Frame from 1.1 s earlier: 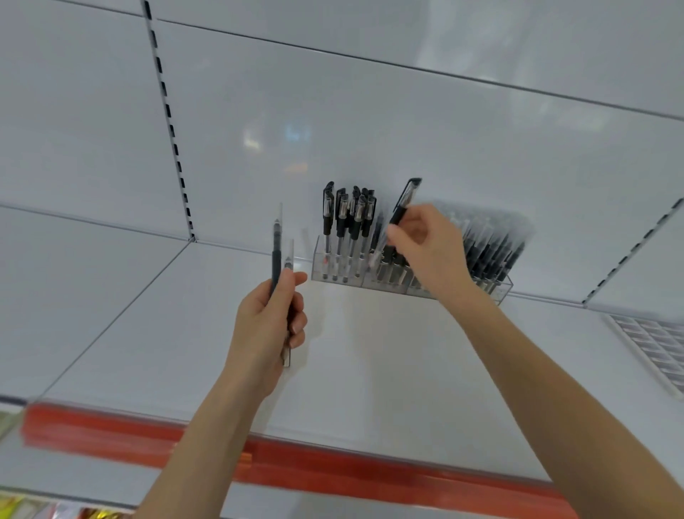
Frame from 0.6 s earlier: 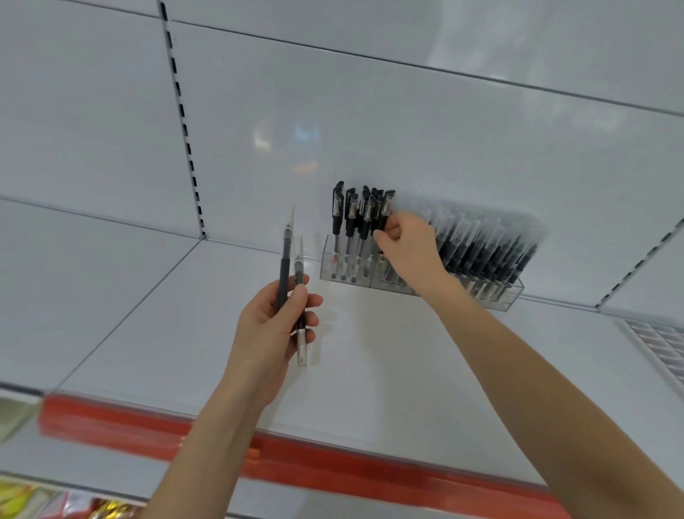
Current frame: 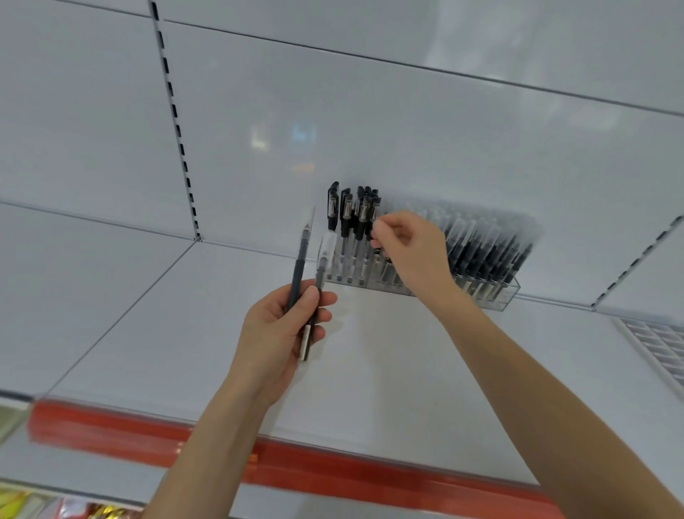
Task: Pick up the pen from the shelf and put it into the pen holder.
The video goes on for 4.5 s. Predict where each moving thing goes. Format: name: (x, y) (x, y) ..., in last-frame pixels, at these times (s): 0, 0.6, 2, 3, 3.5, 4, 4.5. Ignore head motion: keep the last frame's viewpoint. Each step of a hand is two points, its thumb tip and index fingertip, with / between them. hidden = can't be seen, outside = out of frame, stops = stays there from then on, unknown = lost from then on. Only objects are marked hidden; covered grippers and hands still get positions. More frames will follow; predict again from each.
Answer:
clear-capped black pen: (316, 299) (401, 228) (384, 235) (382, 239) hidden hidden hidden
clear-capped black pen: (298, 273) (319, 281) (320, 275) (317, 279) (363, 272) (403, 212) (387, 240)
left hand: (315, 289)/(325, 281) (327, 294)/(342, 296) (317, 293)/(336, 281) (317, 295)/(332, 283) (362, 293)/(373, 276) (340, 342)/(323, 308) (337, 345)/(321, 322)
right hand: (376, 222)/(371, 224) (431, 184)/(436, 171) (389, 184)/(388, 186) (390, 196)/(385, 199) (383, 222)/(382, 214) (428, 172)/(429, 159) (396, 197)/(391, 198)

